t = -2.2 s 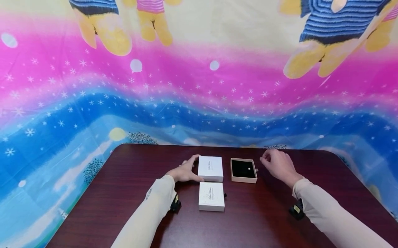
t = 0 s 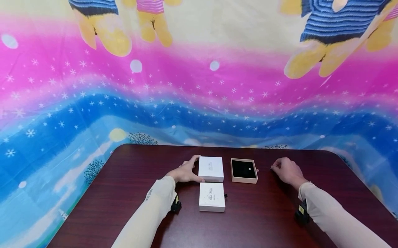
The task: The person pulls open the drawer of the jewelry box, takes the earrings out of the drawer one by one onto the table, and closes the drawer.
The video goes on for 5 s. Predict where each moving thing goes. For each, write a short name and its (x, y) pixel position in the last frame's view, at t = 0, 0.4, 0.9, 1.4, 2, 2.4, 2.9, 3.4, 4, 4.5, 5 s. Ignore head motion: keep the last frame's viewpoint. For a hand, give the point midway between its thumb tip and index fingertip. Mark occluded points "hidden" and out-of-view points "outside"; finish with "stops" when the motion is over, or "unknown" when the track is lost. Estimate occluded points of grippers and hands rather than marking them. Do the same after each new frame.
right hand: (275, 169) (277, 170) (277, 170) (277, 170) (277, 171) (277, 171) (277, 169) (273, 165) (265, 164) (261, 164) (258, 166)

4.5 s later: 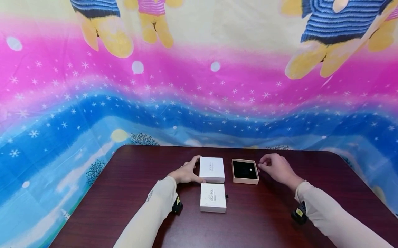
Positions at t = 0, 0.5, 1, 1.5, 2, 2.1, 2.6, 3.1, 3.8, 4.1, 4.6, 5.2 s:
right hand: (262, 165) (259, 166) (257, 166) (255, 167) (253, 169) (253, 170) (253, 170) (252, 172) (253, 170) (253, 169) stops

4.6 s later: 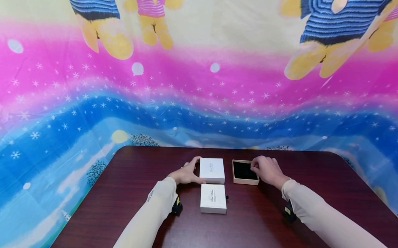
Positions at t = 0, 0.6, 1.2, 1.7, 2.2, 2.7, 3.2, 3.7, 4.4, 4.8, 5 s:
pearl earring: hidden (252, 169) (254, 167) (256, 166) (258, 166) (260, 165) (263, 164) (268, 165) (271, 168) stops
right hand: (253, 169) (254, 168) (256, 167) (258, 166) (261, 166) (264, 165) (267, 165) (271, 165) (275, 168) (277, 171) (277, 171)

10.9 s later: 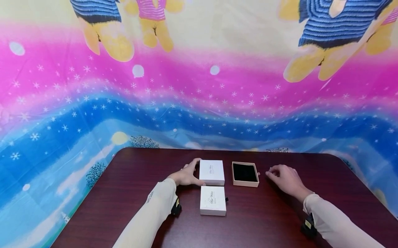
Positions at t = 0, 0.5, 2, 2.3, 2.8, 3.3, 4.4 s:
right hand: (270, 174) (266, 175) (261, 174) stops

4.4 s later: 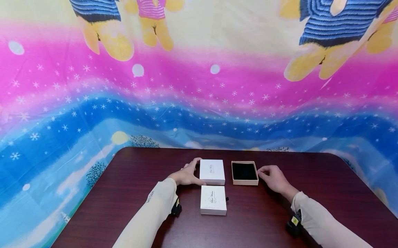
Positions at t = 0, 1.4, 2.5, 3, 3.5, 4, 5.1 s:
tan jewelry box drawer with black lining: (244, 173) (239, 172) (234, 172) stops
right hand: (260, 174) (254, 174) (249, 174) stops

